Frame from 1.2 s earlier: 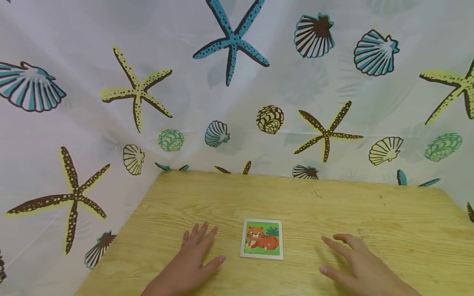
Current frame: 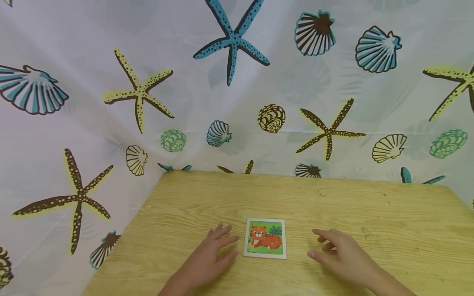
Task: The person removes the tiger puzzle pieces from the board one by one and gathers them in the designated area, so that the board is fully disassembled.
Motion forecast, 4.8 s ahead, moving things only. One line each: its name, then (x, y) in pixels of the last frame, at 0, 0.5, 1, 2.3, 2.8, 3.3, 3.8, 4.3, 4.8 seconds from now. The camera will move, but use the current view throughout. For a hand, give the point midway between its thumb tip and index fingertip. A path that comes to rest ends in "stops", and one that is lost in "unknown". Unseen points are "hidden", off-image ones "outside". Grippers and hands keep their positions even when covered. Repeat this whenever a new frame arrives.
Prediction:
left hand: (227, 234) (234, 233) (239, 232) (250, 233) (255, 231) stops
right hand: (290, 231) (285, 228) (281, 226) (264, 223) (261, 223) (262, 223) (262, 223) (262, 222) (262, 216)

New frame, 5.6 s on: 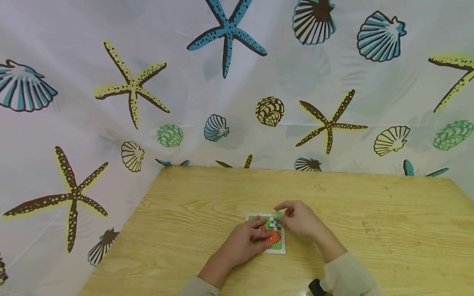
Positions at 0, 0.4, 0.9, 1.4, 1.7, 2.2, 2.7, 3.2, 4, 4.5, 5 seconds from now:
green and teal leaf puzzle piece: (278, 218) (279, 218) (283, 218) (287, 219) (290, 221) stops
right hand: (261, 207) (264, 207) (267, 208) (272, 209) (275, 211) stops

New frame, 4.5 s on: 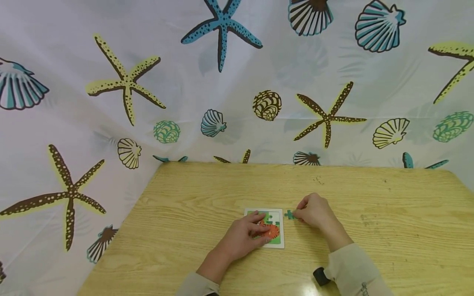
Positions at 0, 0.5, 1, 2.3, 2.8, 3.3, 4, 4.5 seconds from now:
right hand: (278, 207) (276, 206) (272, 206) (262, 217) (262, 219) (263, 220) (261, 213) (262, 211)

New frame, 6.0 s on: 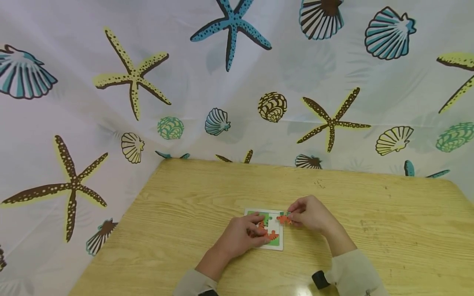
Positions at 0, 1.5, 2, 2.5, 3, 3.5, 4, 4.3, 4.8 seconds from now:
orange tiger back puzzle piece: (284, 219) (303, 213) (308, 215) stops
right hand: (272, 208) (288, 203) (293, 204) stops

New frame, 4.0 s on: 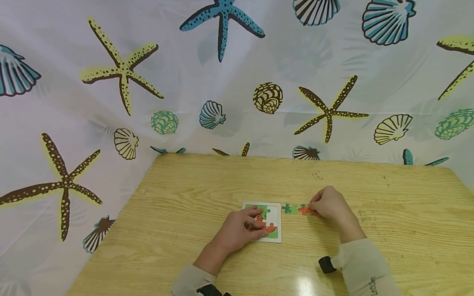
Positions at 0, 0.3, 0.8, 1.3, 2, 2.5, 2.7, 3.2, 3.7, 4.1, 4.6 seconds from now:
right hand: (290, 201) (290, 200) (291, 200) (291, 202) (288, 195) (281, 197) (276, 198) (273, 200) (268, 204) (265, 207) (261, 212)

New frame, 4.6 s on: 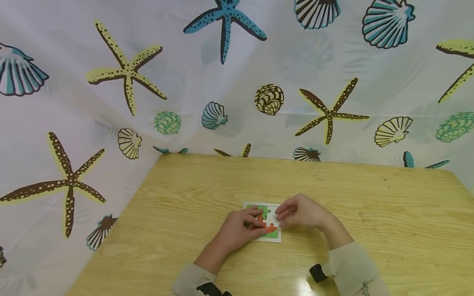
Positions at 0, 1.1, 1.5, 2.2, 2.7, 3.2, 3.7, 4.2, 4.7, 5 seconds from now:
orange and green corner puzzle piece: (273, 232) (273, 232) (273, 232) (273, 232) (273, 232) (272, 231) (274, 229) (275, 225) (278, 222) (278, 221)

